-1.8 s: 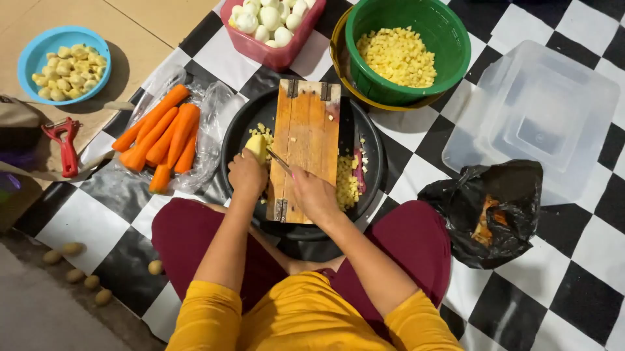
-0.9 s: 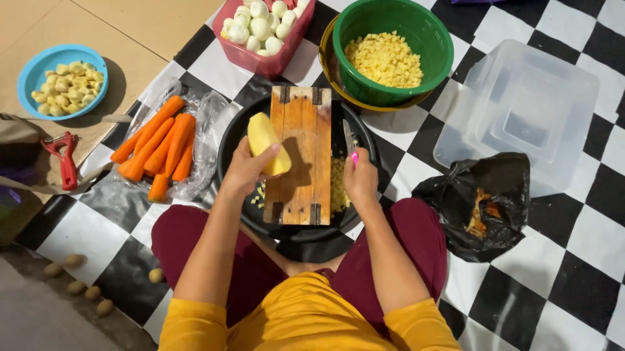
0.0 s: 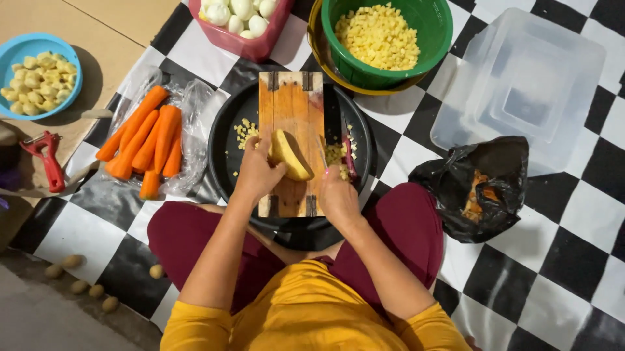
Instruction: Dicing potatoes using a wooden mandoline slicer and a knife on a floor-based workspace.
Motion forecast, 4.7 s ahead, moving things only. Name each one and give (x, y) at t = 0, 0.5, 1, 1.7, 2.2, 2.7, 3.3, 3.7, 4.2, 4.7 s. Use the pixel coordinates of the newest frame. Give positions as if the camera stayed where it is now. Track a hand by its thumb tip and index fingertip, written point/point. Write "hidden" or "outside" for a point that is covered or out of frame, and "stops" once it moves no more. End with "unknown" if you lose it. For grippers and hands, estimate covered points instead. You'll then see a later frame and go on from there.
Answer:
small knife with pink handle: (323, 157) (298, 156) (294, 153) (297, 159) (317, 192) (305, 179) (302, 169) (304, 176) (297, 163) (294, 160)
large peeled potato: (289, 156) (289, 159) (289, 156) (292, 160) (295, 162) (298, 165) (293, 163) (297, 168) (296, 159) (297, 161)
left hand: (285, 166)/(269, 130) (288, 172)/(274, 141) (286, 173)/(277, 142) (293, 178)/(279, 148) (288, 174)/(279, 152) (291, 177)/(278, 157) (291, 176)/(276, 159) (286, 176)/(279, 161) stops
right hand: (324, 177)/(331, 180) (298, 177)/(309, 179) (296, 174)/(305, 179) (307, 178)/(307, 184) (327, 218)/(336, 222) (311, 202)/(323, 201) (309, 188)/(311, 192) (313, 195)/(324, 205) (298, 185)/(310, 188) (299, 182)/(303, 185)

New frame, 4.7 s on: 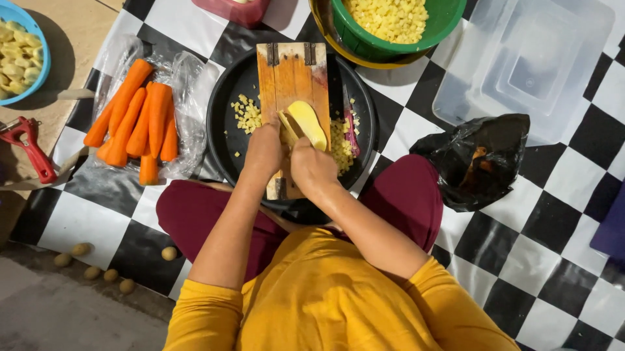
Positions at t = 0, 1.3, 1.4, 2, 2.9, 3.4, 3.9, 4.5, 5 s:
small knife with pink handle: (295, 129) (314, 160) (307, 144) (309, 147) (295, 134) (294, 126) (322, 176) (300, 143) (296, 138)
right hand: (301, 153)/(304, 155) (321, 183)/(332, 184) (313, 170)/(323, 173) (319, 168)/(322, 178) (303, 160)/(306, 161) (300, 144)/(302, 153) (332, 198)/(340, 199) (306, 167)/(319, 166) (303, 164)/(308, 166)

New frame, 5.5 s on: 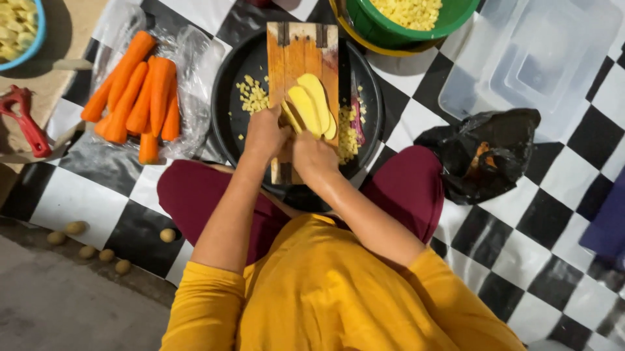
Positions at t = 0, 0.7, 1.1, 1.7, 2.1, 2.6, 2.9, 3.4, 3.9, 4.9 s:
small knife with pink handle: (295, 120) (316, 145) (297, 132) (291, 118) (301, 141) (315, 161) (308, 149) (297, 138) (299, 135) (312, 170)
left hand: (290, 129)/(279, 108) (288, 132)/(277, 111) (286, 130)/(278, 113) (284, 127)/(280, 114) (292, 135)/(284, 122) (289, 136)/(279, 122) (291, 134)/(281, 122) (286, 131)/(288, 128) (285, 126)/(288, 130) (294, 133)/(284, 132)
right hand: (305, 145)/(302, 153) (320, 164)/(328, 173) (301, 155)/(310, 160) (301, 141)/(300, 145) (310, 159)/(315, 159) (323, 186)/(334, 189) (312, 168)/(323, 172) (302, 159)/(310, 164) (306, 155)/(310, 159) (320, 192)/(331, 192)

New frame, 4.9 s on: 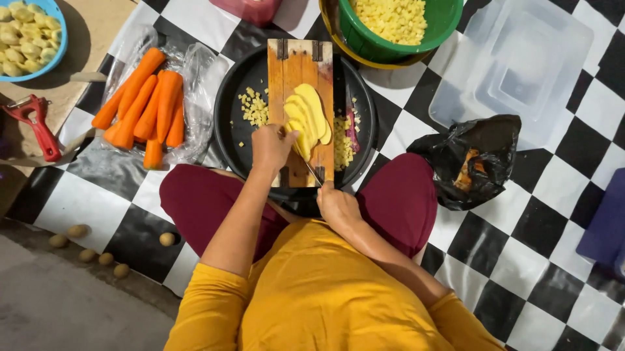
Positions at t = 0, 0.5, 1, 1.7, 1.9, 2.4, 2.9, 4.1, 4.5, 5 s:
small knife with pink handle: (312, 172) (320, 171) (307, 138) (303, 118) (309, 136) (296, 144) (312, 167) (316, 168) (323, 167) (316, 160)
left hand: (295, 135)/(286, 135) (281, 141)/(268, 127) (293, 141)/(280, 129) (287, 142)/(271, 124) (281, 144)/(272, 128) (282, 144)/(276, 131) (282, 139)/(271, 124) (287, 134)/(266, 124) (292, 138)/(271, 117) (278, 152)/(279, 111)
right hand: (320, 192)/(331, 194) (325, 190)/(333, 193) (305, 160)/(314, 161) (304, 135)/(313, 139) (306, 145)/(318, 149) (300, 156)/(305, 163) (321, 189)/(329, 194) (322, 188)/(333, 194) (329, 187)/(339, 192) (319, 178)/(330, 183)

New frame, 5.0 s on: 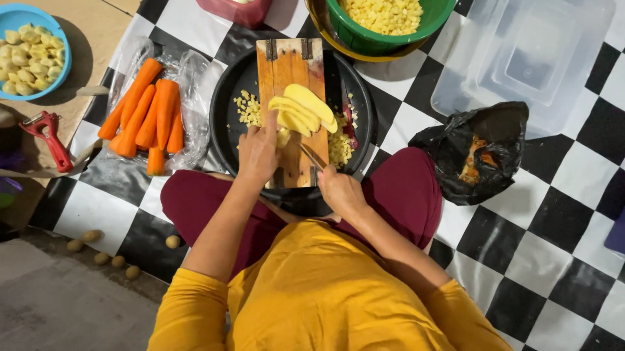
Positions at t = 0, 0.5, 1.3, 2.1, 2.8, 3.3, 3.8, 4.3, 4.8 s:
small knife with pink handle: (312, 159) (300, 144) (293, 143) (293, 147) (297, 155) (288, 149) (284, 152) (286, 156) (298, 163)
left hand: (275, 152)/(272, 111) (278, 149)/(273, 141) (280, 146)/(272, 142) (276, 145)/(273, 143) (281, 150)/(272, 145) (274, 148)/(270, 147) (276, 151)/(272, 147) stops
right hand: (316, 177)/(329, 181) (304, 158)/(316, 162) (296, 156)/(311, 161) (299, 161)/(310, 165) (309, 169)/(318, 178) (297, 162)/(302, 167) (294, 164)/(301, 168) (294, 170)/(304, 174) (311, 180)/(320, 185)

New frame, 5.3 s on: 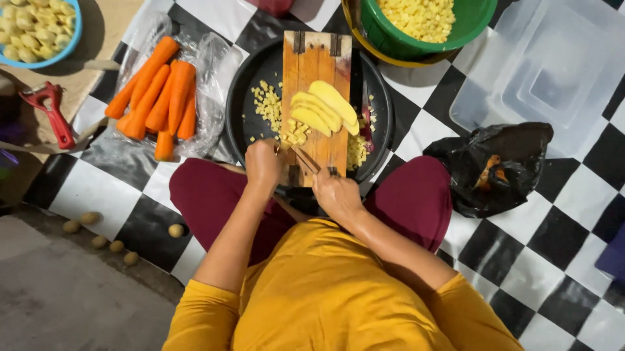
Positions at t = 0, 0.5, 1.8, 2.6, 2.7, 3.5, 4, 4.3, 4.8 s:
small knife with pink handle: (307, 161) (297, 154) (304, 163) (333, 175) (336, 175) (351, 159) (350, 158) (336, 152) (337, 153)
left hand: (283, 154)/(277, 153) (283, 151)/(280, 153) (281, 151)/(280, 153) (317, 149)/(318, 144) (320, 150)/(320, 144) (307, 117)/(316, 104) (307, 133)/(305, 136) (294, 146)/(291, 125) (304, 128)/(292, 115)
right hand: (312, 176)/(324, 185) (307, 165)/(316, 171) (314, 181)/(323, 188) (340, 193)/(351, 201) (340, 193)/(351, 201) (352, 180)/(361, 188) (352, 177)/(360, 186) (337, 170)/(347, 179) (338, 171)/(351, 177)

